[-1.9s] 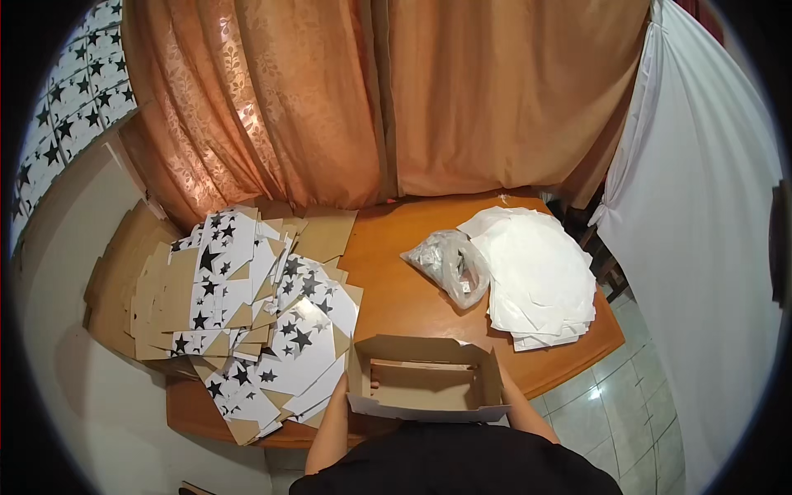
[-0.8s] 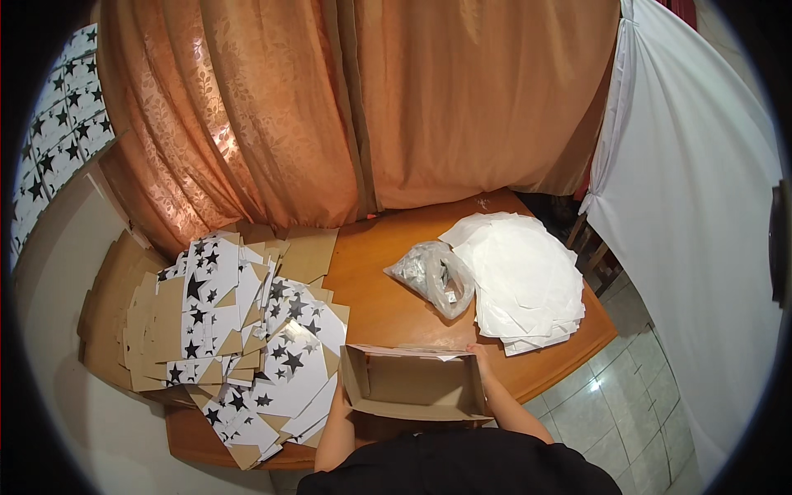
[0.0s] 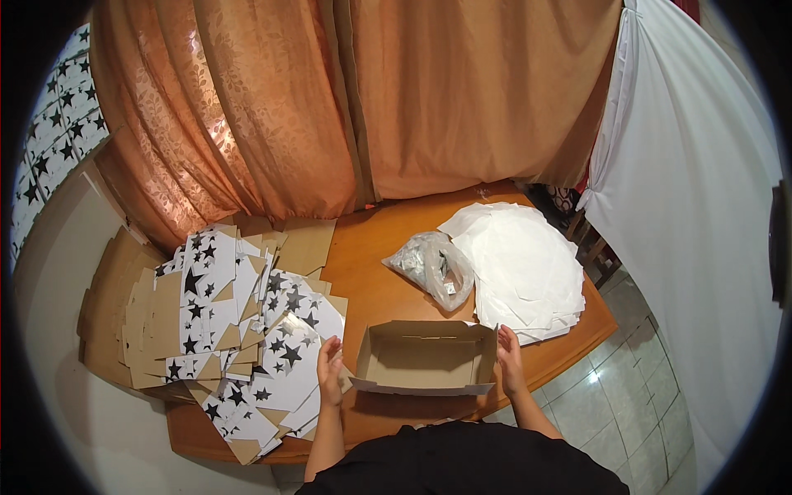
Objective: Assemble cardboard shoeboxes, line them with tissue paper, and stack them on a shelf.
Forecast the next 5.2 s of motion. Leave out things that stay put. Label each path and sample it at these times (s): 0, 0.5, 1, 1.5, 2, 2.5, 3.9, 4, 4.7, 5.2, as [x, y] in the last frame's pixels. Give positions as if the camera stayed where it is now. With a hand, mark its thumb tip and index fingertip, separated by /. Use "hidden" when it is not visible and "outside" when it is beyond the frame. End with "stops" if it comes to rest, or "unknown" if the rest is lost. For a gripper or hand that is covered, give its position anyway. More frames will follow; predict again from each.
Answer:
star-patterned shoebox: [424, 359] [424, 353] [426, 354] [428, 357] [421, 355] [422, 355] [419, 354] [418, 355] [422, 356] [413, 336]
left hand: [342, 359]/[340, 339] [378, 382]/[366, 350] [375, 367]/[366, 346] [378, 367]/[372, 348] [405, 375]/[401, 357] [404, 374]/[400, 358] [385, 348]/[364, 324] [385, 348]/[360, 324] [375, 335]/[359, 326] [323, 331]/[347, 329]
right hand: [499, 346]/[500, 327] [492, 343]/[496, 314] [497, 342]/[502, 315] [481, 347]/[488, 320] [479, 342]/[471, 323] [461, 350]/[470, 321] [450, 351]/[468, 322] [449, 351]/[469, 320] [479, 329]/[485, 322] [492, 322]/[476, 323]

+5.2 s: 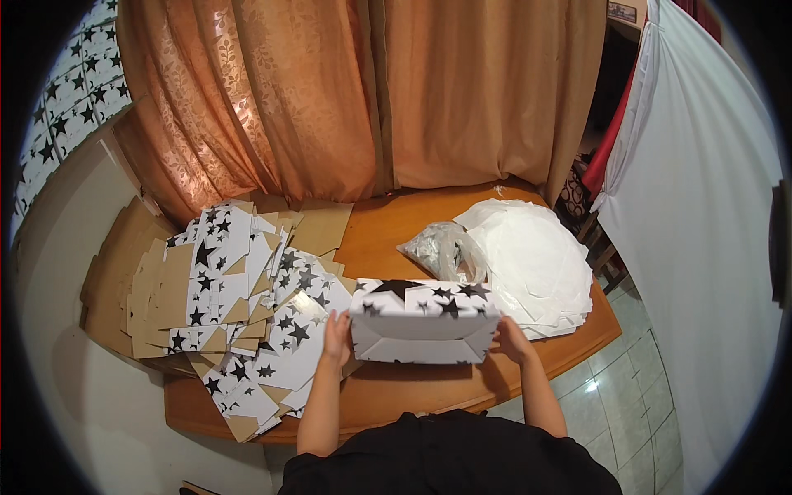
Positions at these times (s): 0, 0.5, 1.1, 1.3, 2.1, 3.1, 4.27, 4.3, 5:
star-patterned shoebox: [423, 322] [415, 354] [413, 340] [411, 338] [409, 337] [406, 327] stops
white tissue paper sheet: hidden hidden hidden hidden hidden [534, 257] [480, 282] [476, 281] [404, 325]
left hand: [334, 310]/[357, 310] [363, 371]/[350, 345] [361, 391]/[342, 374] [390, 403]/[377, 388] [370, 377]/[363, 362] [367, 328]/[354, 315] [457, 310]/[450, 311] [451, 312]/[443, 313] [372, 355]/[362, 353]
right hand: [503, 313]/[486, 314] [473, 359]/[476, 344] [468, 339]/[466, 317] [467, 332]/[470, 308] [469, 350]/[472, 329] [525, 291]/[530, 277] [486, 352]/[485, 344] [485, 353]/[483, 345] [457, 338]/[465, 327]

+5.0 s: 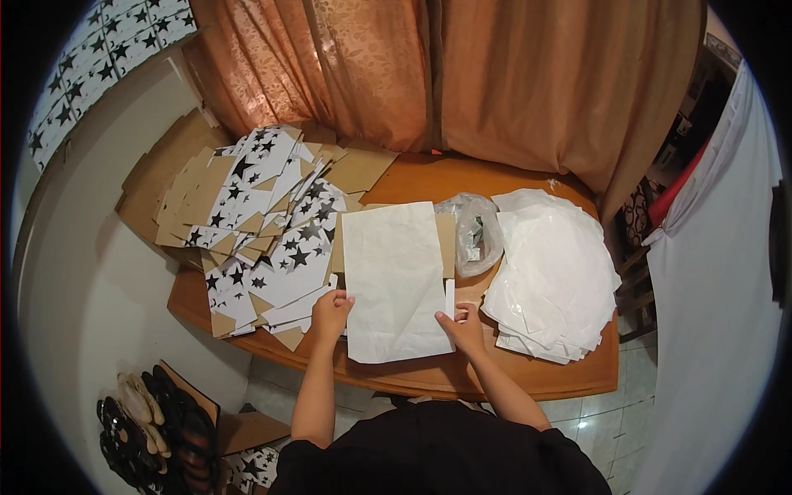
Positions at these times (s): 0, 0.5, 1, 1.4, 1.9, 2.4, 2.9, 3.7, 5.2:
star-patterned shoebox: [447, 287] [447, 287] [450, 282] [397, 275] [392, 285] stops
white tissue paper sheet: [396, 283] [402, 283] [397, 283] [400, 291] [399, 318] stops
left hand: [352, 300]/[346, 295] [356, 297]/[344, 283] [399, 315]/[417, 300] [405, 327]/[426, 317] [403, 334]/[423, 326] [412, 334]/[430, 325] [391, 332]/[392, 328] [385, 343]/[387, 342] [386, 285]/[386, 266]
right hand: [441, 315]/[457, 308] [450, 336]/[464, 329] [438, 343]/[455, 337] [437, 348]/[447, 344] [417, 353]/[421, 333] [415, 343]/[415, 342] [478, 276]/[478, 271] [478, 261]/[476, 260] [440, 267]/[447, 256]

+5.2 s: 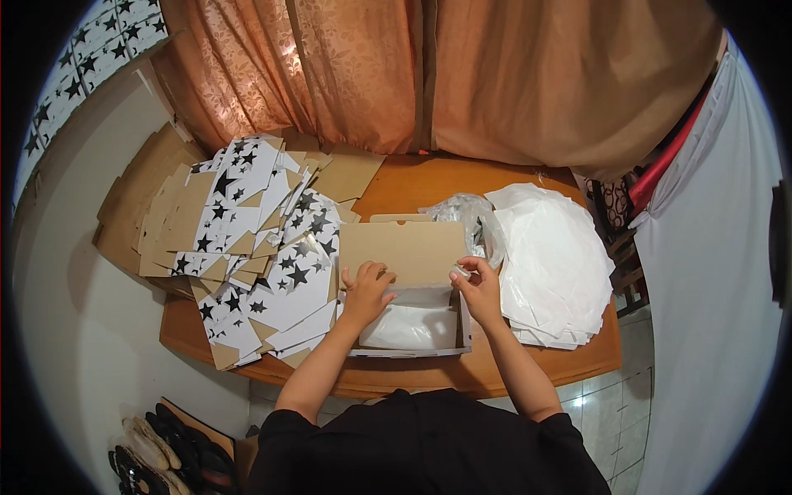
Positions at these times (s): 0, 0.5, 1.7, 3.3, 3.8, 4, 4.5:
star-patterned shoebox: [406, 297] [403, 297] [401, 299] [402, 312] [403, 309] [403, 311] [404, 301]
small silica gel packet: [459, 272] [443, 293] [410, 339] hidden hidden hidden hidden
left hand: [394, 295]/[393, 277] [386, 303]/[393, 296] [389, 362]/[388, 351] [391, 348]/[393, 339] [391, 343]/[392, 336] [393, 348]/[391, 341] [398, 340]/[397, 333]
right hand: [452, 273]/[457, 262] [442, 294]/[442, 289] [456, 246]/[470, 237] [441, 340]/[450, 324] [442, 338]/[449, 322] [444, 342]/[449, 325] [439, 340]/[434, 327]

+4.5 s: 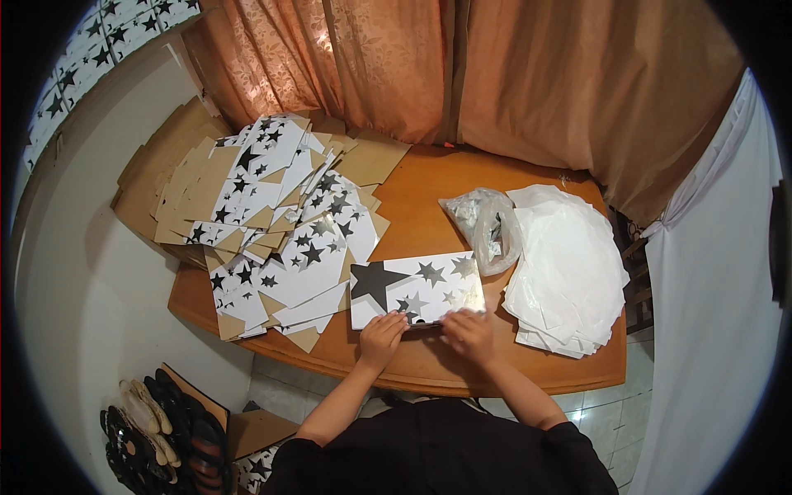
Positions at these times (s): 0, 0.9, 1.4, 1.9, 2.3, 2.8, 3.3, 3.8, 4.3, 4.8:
star-patterned shoebox: [416, 290] [416, 291] [415, 290] [414, 290] [416, 293] [349, 286] [143, 273] hidden hidden hidden
left hand: [405, 328]/[405, 321] [408, 324]/[402, 319] [410, 326]/[403, 319] [407, 331]/[396, 317] [382, 333]/[348, 307] [290, 327]/[255, 301] [83, 326]/[72, 307] unknown
right hand: [446, 332]/[443, 319] [431, 336]/[424, 326] [431, 323]/[427, 312] [438, 329]/[441, 308] [463, 325]/[482, 290] [433, 341]/[441, 287] [275, 280]/[235, 215] unknown

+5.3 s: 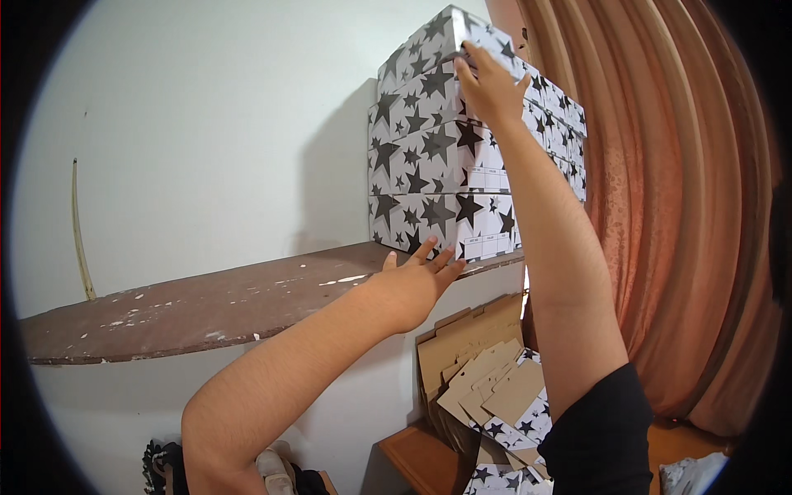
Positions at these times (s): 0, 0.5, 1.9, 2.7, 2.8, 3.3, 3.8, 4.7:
star-patterned shoebox blank: [522, 408] [522, 408] [547, 404] [551, 441] [549, 459] outside outside outside
left hand: [408, 295]/[460, 260] [452, 314]/[485, 291] [535, 460]/[543, 440] [496, 428]/[491, 415] [485, 439]/[480, 421] [508, 479]/[511, 461] [567, 490]/[586, 487] [615, 487]/[618, 492]
right hand: [460, 62]/[471, 40] [504, 122]/[507, 98] [558, 454]/[557, 458] [639, 474]/[648, 469] [654, 477]/[660, 471] unknown

